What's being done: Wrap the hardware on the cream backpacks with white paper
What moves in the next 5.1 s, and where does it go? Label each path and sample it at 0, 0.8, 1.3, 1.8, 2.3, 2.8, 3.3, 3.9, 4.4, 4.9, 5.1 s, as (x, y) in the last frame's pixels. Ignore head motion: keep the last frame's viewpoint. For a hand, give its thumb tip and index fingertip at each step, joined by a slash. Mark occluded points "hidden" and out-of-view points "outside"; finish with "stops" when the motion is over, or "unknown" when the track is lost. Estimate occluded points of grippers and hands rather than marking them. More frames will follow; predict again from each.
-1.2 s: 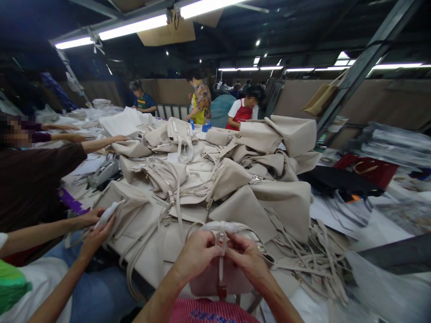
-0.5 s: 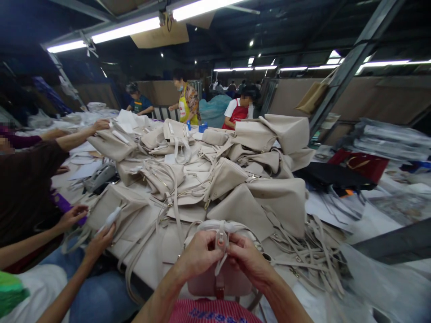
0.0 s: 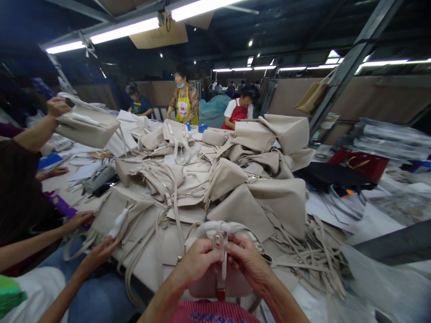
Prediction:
cream backpack: (221, 271) (224, 269) (222, 271) (223, 270) (224, 265) (225, 268) (224, 268) (226, 264) (228, 260) stops
left hand: (224, 257)/(232, 264) (221, 246)/(225, 259) (225, 260)/(222, 261) (228, 249)/(227, 246) (230, 263)/(231, 252) (225, 269)/(223, 252) (215, 252)/(222, 254) (218, 248)/(221, 252) (219, 238)/(224, 247) (212, 228)/(217, 236) (211, 232)/(212, 239)
right hand: (221, 244)/(217, 237) (222, 253)/(219, 239) (219, 255)/(220, 244) (225, 254)/(223, 239) (226, 253)/(222, 243) (226, 257)/(222, 242) (217, 256)/(217, 247) (219, 250)/(221, 251) (220, 249)/(223, 253) (218, 258)/(219, 265) (218, 267)/(216, 273)

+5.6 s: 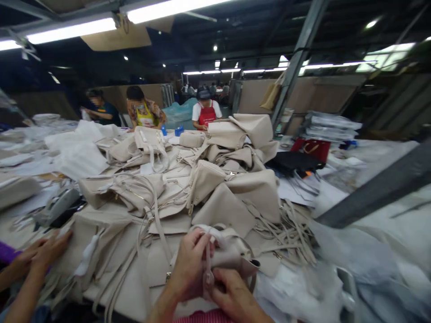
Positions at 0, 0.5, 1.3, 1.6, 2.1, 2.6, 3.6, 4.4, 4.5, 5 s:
cream backpack: (215, 272) (218, 267) (223, 256) (214, 248) (212, 247) (210, 248) (205, 264) (199, 268) (201, 270) (204, 265)
white wrapping paper sheet: hidden hidden hidden hidden outside outside (225, 280) (221, 279) (222, 280) (220, 271)
left hand: (210, 234)/(211, 245) (211, 226)/(208, 232) (217, 255)/(216, 252) (213, 237)/(208, 236) (209, 235)/(207, 236) (208, 235)/(206, 236) (210, 259)/(213, 260) (205, 279)/(205, 268) (200, 280)/(197, 276) (206, 272)/(202, 274)
right hand: (207, 282)/(210, 295) (250, 296)/(243, 301) outside outside/(269, 320) (278, 312)/(274, 317) (283, 303)/(279, 311) (225, 261)/(228, 268) (219, 255)/(223, 260) (218, 257)/(223, 263) (217, 253)/(215, 257)

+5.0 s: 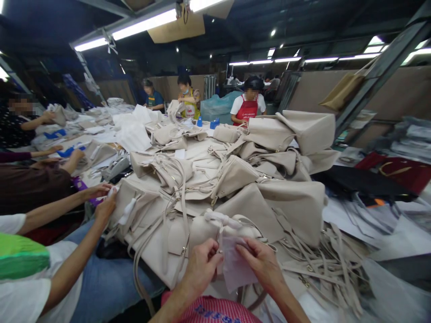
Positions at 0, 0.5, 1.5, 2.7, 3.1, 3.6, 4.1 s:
white wrapping paper sheet: (237, 264) (224, 262) (218, 263) (216, 272) (213, 268) (226, 259) (233, 245)
left hand: (223, 258)/(219, 259) (221, 257)/(216, 258) (214, 257)/(214, 256) (205, 269)/(211, 267) (207, 258)/(212, 258) (225, 242)/(225, 249) (226, 231)/(223, 236)
right hand: (237, 247)/(234, 250) (230, 243)/(225, 249) (217, 248)/(218, 239) (217, 241)/(217, 235) (218, 243)/(216, 233) (237, 240)/(227, 229) (225, 266)/(236, 247)

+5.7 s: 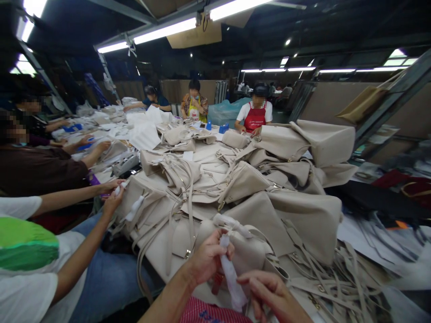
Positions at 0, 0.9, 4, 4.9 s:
cream backpack: (230, 262) (230, 266) (232, 241) (228, 245)
white wrapping paper sheet: (230, 274) (219, 256) (224, 233) (218, 240)
left hand: (228, 255)/(228, 236) (221, 241)/(216, 246) (229, 226)/(226, 230) (217, 235)/(225, 226)
right hand: (252, 270)/(239, 278) (224, 241)/(228, 251) (266, 281)/(275, 304) (227, 229)/(234, 241)

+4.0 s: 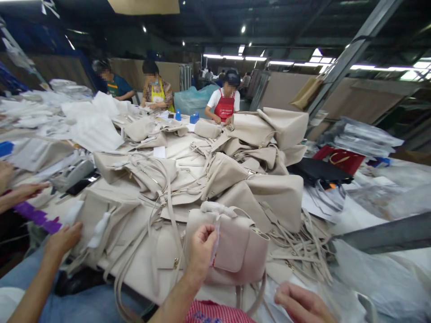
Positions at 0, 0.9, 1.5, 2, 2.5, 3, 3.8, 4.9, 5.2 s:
cream backpack: (226, 247) (222, 253) (224, 255) (220, 258) (220, 261) (221, 261) (222, 262) (228, 264) (225, 261)
white wrapping paper sheet: (216, 240) (211, 252) (210, 268) (208, 270) (211, 256) (215, 266) (211, 292) (215, 275) (214, 279)
left hand: (220, 232)/(217, 235) (209, 245)/(216, 233) (214, 241)/(208, 244) (211, 243)/(207, 243) (213, 243)/(209, 248) (217, 249)/(208, 245) (222, 255)/(219, 250) (212, 291)/(222, 281) (210, 291)/(221, 286)
right hand: (265, 281)/(276, 300) (218, 234)/(228, 245) (216, 236)/(213, 233) (217, 237)/(218, 231) (222, 234)/(217, 227) (220, 246)/(215, 233) (219, 249)/(211, 232) (238, 291)/(229, 284) (269, 275)/(261, 256)

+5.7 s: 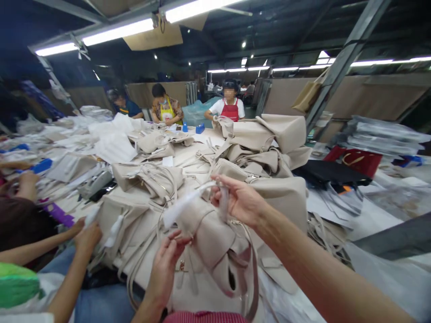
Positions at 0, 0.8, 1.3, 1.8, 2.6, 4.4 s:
cream backpack: (214, 240) (224, 255) (228, 245) (228, 236) (225, 238) (225, 245)
left hand: (176, 239)/(181, 233) (201, 258)/(204, 252) (211, 248)/(207, 249) (214, 239)/(205, 246) (213, 245)/(213, 252) (214, 246)/(214, 254)
right hand: (216, 177)/(214, 178) (241, 208)/(227, 202) (241, 219)/(226, 208) (212, 271)/(210, 246) outside (211, 269)/(206, 250)

